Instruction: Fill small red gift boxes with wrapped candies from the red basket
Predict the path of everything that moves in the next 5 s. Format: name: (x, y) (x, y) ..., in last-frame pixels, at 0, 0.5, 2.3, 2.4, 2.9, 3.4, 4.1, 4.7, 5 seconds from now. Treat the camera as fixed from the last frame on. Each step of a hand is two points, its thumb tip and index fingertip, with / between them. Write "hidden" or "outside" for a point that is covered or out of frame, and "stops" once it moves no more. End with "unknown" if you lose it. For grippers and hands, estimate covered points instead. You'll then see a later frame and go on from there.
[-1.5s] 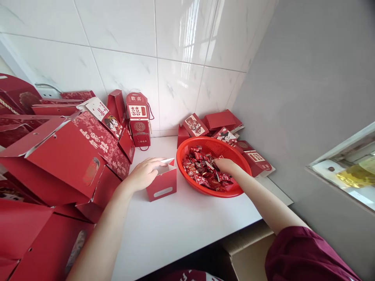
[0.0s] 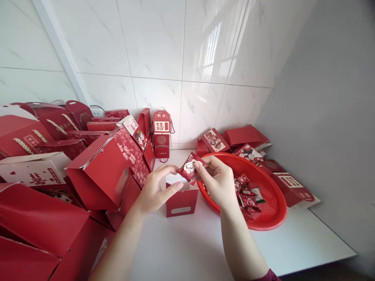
small red gift box with oval window: (182, 198) (182, 198) (182, 198) (182, 198) (181, 185) (179, 179) (181, 179) (180, 185) (181, 185)
red candy packet with white label: (190, 167) (176, 169) (166, 165) (167, 165) (184, 188) (180, 181) hidden hidden hidden
left hand: (183, 181)/(185, 173) (168, 168)/(171, 172) (157, 164)/(155, 172) (157, 164)/(155, 172) (184, 184)/(179, 189) (179, 179)/(176, 183) (178, 175)/(178, 168) (174, 187)/(174, 179) (176, 188)/(175, 178)
right hand: (197, 164)/(197, 168) (176, 174)/(177, 177) unknown

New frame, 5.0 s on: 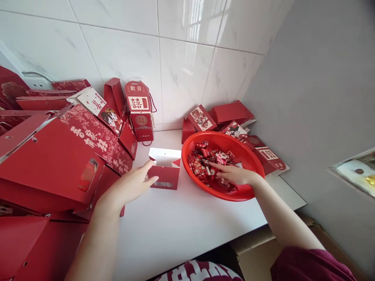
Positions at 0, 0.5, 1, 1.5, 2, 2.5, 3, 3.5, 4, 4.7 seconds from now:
right hand: (218, 174)/(210, 163) (240, 158)/(235, 149) (197, 172)/(194, 173) (226, 159)/(222, 159) (211, 150)/(206, 150) (207, 164)/(200, 154) (206, 172)/(200, 169) (210, 177)/(199, 154) (207, 177)/(197, 154) (206, 160)/(202, 154)

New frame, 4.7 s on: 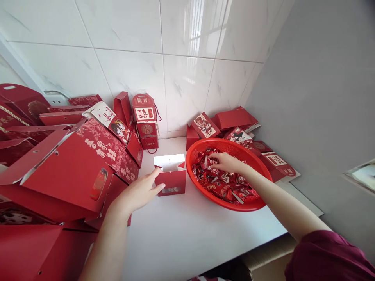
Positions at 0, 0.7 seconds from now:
small red wrapped candy: (210, 162) (184, 165)
left hand: (164, 183)/(164, 172) (161, 173)/(166, 176)
right hand: (212, 167)/(208, 161) (181, 173)/(176, 165)

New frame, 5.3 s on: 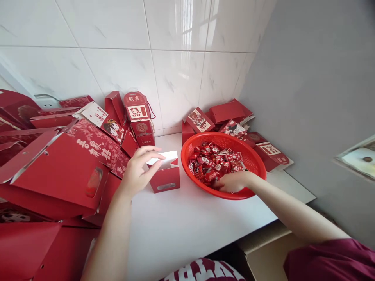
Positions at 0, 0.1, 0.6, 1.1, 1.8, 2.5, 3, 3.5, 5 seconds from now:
small red gift box with oval window: (165, 175) (165, 175) (165, 174) (165, 174) (166, 174) (164, 183) (164, 184) (159, 184) (160, 186)
orange-red wrapped candy: hidden hidden hidden (204, 166) (201, 165) (165, 183) hidden hidden hidden
left hand: (160, 163)/(164, 163) (160, 158)/(163, 158) (156, 163)/(162, 154) (156, 163)/(162, 155) (156, 163)/(162, 153) (160, 182)/(164, 164) (160, 179)/(166, 165) (158, 178)/(154, 171) (158, 174)/(153, 186)

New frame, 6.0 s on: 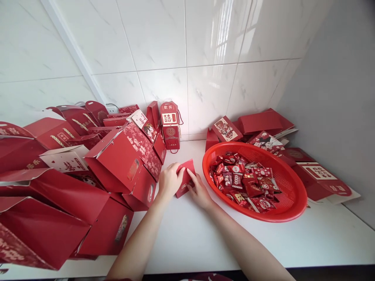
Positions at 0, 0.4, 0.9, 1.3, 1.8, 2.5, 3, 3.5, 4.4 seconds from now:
small red gift box with oval window: (185, 178) (184, 172) (186, 156) (182, 145) (183, 147) (190, 139) (189, 136) (185, 134) (186, 133)
left hand: (183, 168)/(182, 170) (181, 172)/(180, 168) (190, 167)/(183, 160) (186, 164)/(181, 157) (183, 161)/(182, 161) (185, 163)/(185, 159) (185, 166)/(186, 161) (185, 166)/(185, 160) (186, 167)/(181, 160)
right hand: (190, 186)/(188, 170) (190, 185)/(191, 167) (190, 168)/(192, 159) (189, 157)/(189, 156) (183, 161)/(184, 162) (187, 156)/(189, 151) (189, 150)/(192, 146) (189, 148)/(191, 144) (226, 252)/(207, 231)

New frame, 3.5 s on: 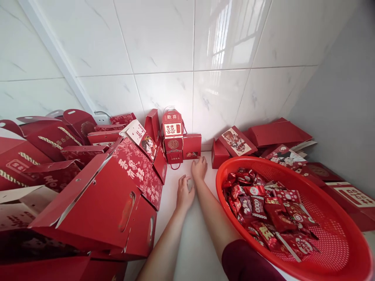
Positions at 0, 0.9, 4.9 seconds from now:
red gift box with cream label and cord: (356, 204) (356, 204) (187, 187)
left hand: (193, 186)/(193, 179) (195, 188)/(188, 178) (187, 203)/(172, 183)
right hand: (196, 162)/(198, 157) outside (213, 239)/(206, 236)

